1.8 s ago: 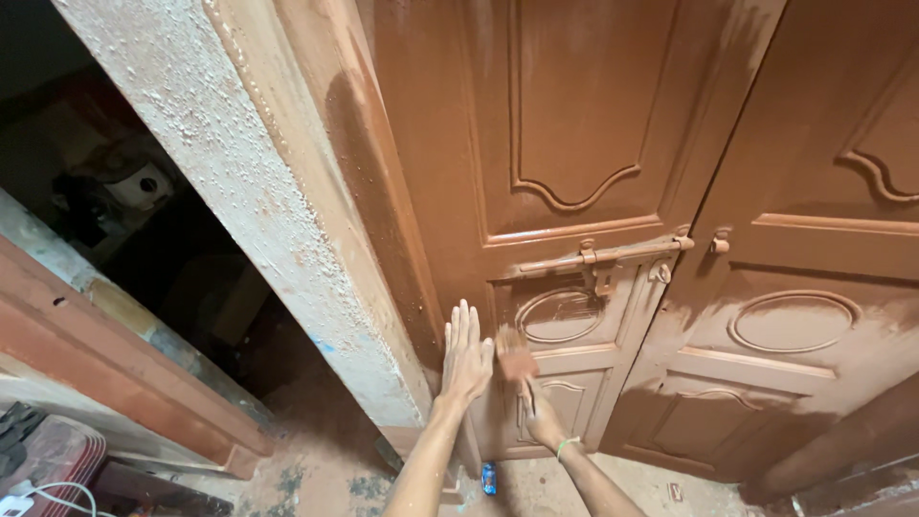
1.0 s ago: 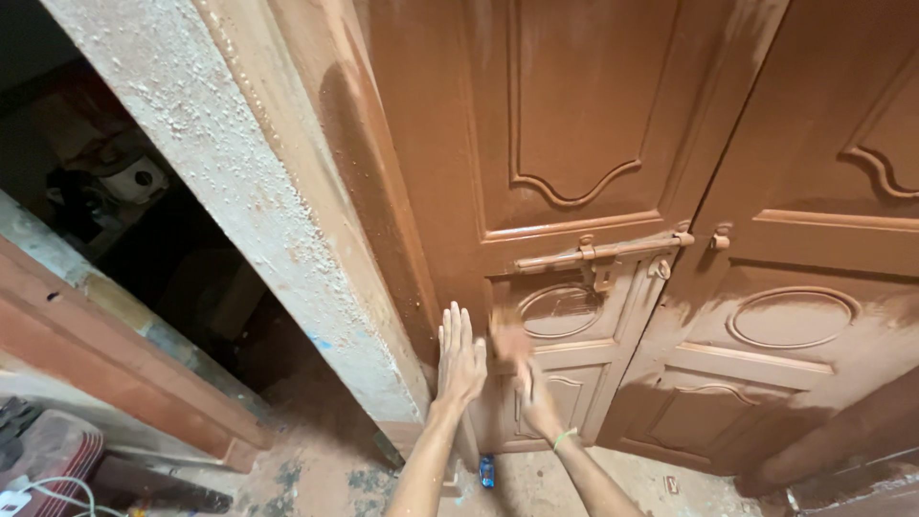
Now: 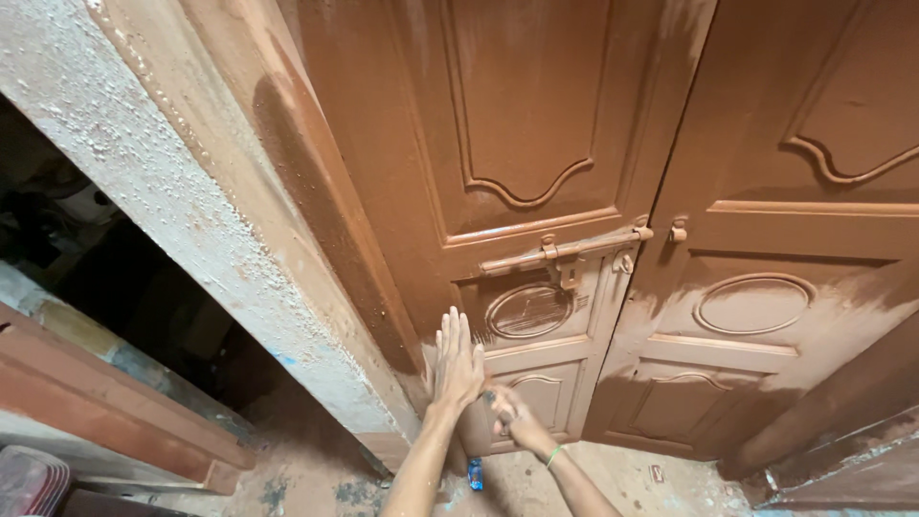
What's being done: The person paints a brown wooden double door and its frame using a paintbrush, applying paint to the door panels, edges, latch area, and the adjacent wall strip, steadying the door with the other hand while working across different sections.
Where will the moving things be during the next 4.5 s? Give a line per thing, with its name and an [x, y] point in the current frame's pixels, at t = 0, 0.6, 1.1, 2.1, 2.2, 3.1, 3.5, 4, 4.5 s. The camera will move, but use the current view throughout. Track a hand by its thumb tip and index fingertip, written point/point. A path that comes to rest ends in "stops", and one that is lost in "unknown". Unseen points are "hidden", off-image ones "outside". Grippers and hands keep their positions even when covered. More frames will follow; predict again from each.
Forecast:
wide wooden-handled paintbrush: [488, 395] [521, 367] [621, 357] [517, 343] [489, 378] [492, 365] [606, 341] [539, 328] [527, 332]
left hand: [486, 334]/[462, 293] [488, 338]/[464, 298] [481, 338]/[457, 301] [481, 332]/[456, 293] [478, 331]/[451, 291] [479, 333]/[452, 294] [474, 337]/[449, 299] stops
right hand: [481, 382]/[476, 358] [520, 362]/[521, 346] [609, 344]/[621, 333] [514, 353]/[519, 323] [481, 374]/[479, 342] [489, 367]/[485, 346] [581, 348]/[612, 326] [531, 353]/[545, 322] [527, 357]/[533, 325]

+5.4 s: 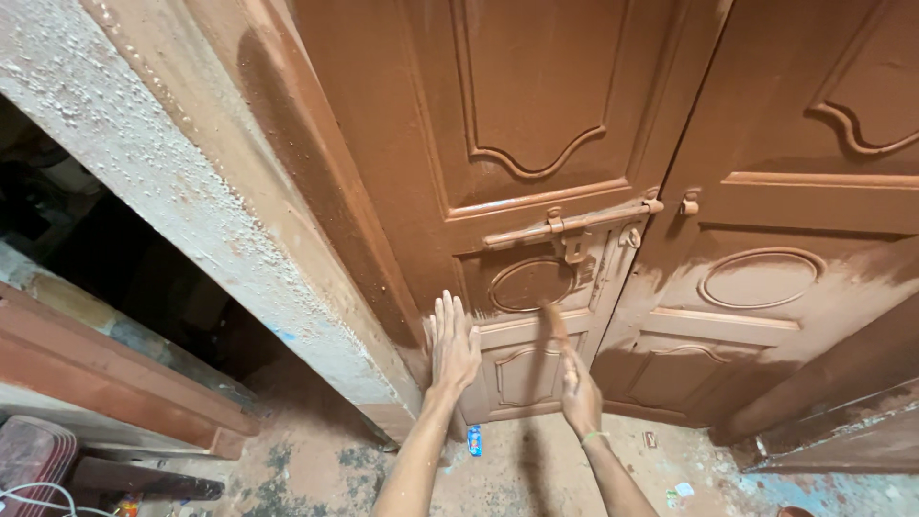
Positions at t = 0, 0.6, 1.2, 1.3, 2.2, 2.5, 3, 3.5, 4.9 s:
wide wooden-handled paintbrush: [561, 342] [506, 357] [518, 357] [511, 370] [611, 334] [639, 299] [637, 275] [688, 279] [755, 336]
left hand: [482, 314]/[455, 278] [484, 317]/[456, 279] [495, 318]/[474, 278] [493, 320]/[470, 280] [562, 317]/[536, 278] [577, 318]/[548, 282] [584, 312]/[560, 271] [593, 309]/[570, 266] [692, 292]/[667, 245]
right hand: [561, 345]/[563, 320] [509, 351]/[502, 342] [514, 354]/[509, 334] [510, 365]/[507, 349] [612, 338]/[606, 320] [647, 312]/[640, 288] [644, 308]/[640, 280] [694, 318]/[695, 285] [744, 341]/[735, 317]

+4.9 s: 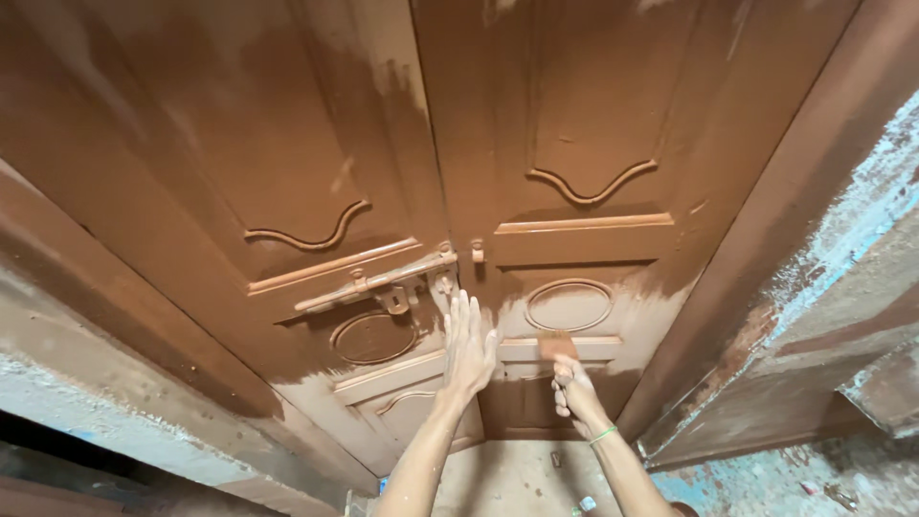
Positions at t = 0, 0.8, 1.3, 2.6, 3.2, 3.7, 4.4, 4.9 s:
wide wooden-handled paintbrush: [560, 358] [578, 357] [569, 270] [474, 318] [439, 329] [326, 347] [365, 342] [350, 346]
left hand: [497, 327]/[472, 288] [528, 322]/[503, 284] [511, 307]/[485, 267] [388, 337]/[354, 302] [339, 349]/[303, 317] [289, 346]/[257, 313] stops
right hand: [550, 364]/[546, 343] [572, 369]/[567, 347] [565, 313]/[564, 283] [468, 344]/[480, 325] [433, 362]/[447, 341] [318, 379]/[333, 352] [350, 370]/[371, 347] [350, 373]/[360, 352]

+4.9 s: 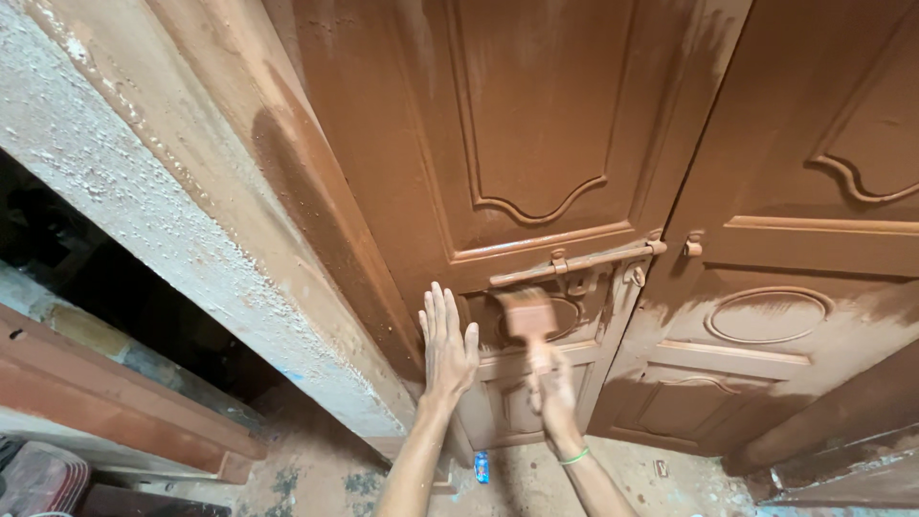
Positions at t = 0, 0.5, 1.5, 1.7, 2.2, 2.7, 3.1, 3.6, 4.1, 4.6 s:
wide wooden-handled paintbrush: [533, 327] [480, 346] [535, 333] [584, 342] [598, 348] [649, 316] [610, 374] [634, 330] [566, 345] [561, 328]
left hand: [475, 320]/[445, 283] [476, 321]/[446, 283] [486, 328]/[457, 289] [513, 324]/[485, 284] [566, 326]/[540, 283] [563, 324]/[536, 283] [560, 326]/[532, 286] [560, 332]/[532, 292] [530, 338]/[502, 299] [517, 349]/[486, 308]
right hand: [535, 355]/[539, 335] [480, 372]/[479, 351] [540, 361]/[540, 342] [594, 375]/[599, 349] [608, 379]/[605, 346] [651, 359]/[659, 327] [615, 386]/[606, 360] [647, 364]/[649, 337] [570, 359]/[564, 344] [572, 347]/[565, 331]

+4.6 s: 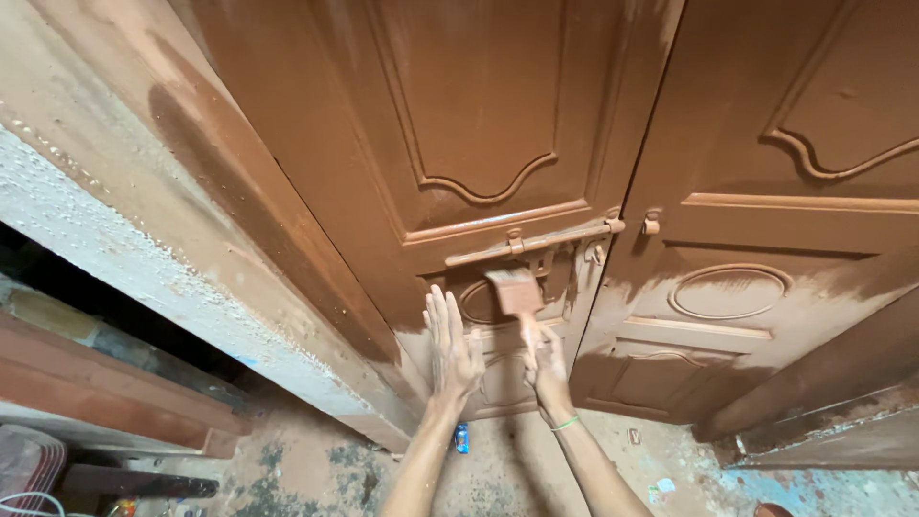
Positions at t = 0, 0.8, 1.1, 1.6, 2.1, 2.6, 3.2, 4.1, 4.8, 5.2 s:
wide wooden-handled paintbrush: [523, 306] [521, 313] [484, 318] [600, 332] [602, 361] [646, 289] [615, 300] [572, 157] [356, 183] [381, 225]
left hand: [477, 328]/[446, 287] [493, 330]/[464, 287] [489, 329]/[457, 287] [498, 331]/[471, 290] [551, 321]/[526, 278] [568, 319]/[541, 278] [557, 317]/[532, 277] [367, 198]/[308, 128] [310, 185]/[222, 145] [322, 188]/[229, 143]
right hand: [532, 326]/[527, 309] [519, 322]/[513, 310] [499, 335]/[493, 315] [593, 351]/[605, 333] [603, 360]/[602, 337] [641, 328]/[646, 294] [632, 339]/[629, 313] [626, 201]/[638, 175] [411, 238]/[395, 219] [401, 246]/[388, 224]

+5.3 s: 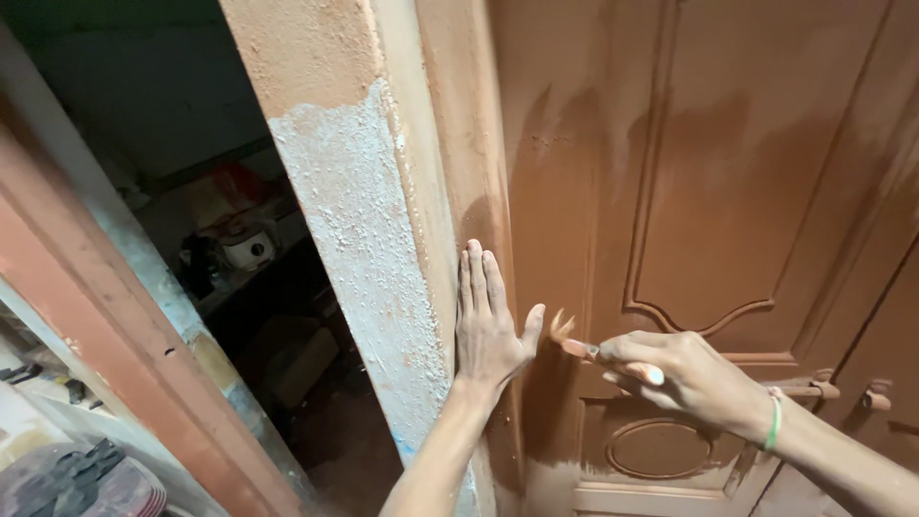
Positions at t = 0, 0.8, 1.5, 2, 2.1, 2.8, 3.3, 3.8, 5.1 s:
wide wooden-handled paintbrush: [587, 350] [523, 292] [521, 380] [526, 163] [509, 241] [570, 129] [554, 312] [561, 258] [563, 146]
left hand: [539, 306]/[483, 251] [447, 283]/[411, 230] stops
right hand: [618, 382]/[600, 356] [562, 329]/[521, 293] [563, 408]/[542, 388] [563, 208]/[523, 187] [537, 282]/[498, 268] [579, 193]/[571, 160] [572, 341]/[565, 327] [576, 310]/[565, 283] [590, 194]/[566, 163]

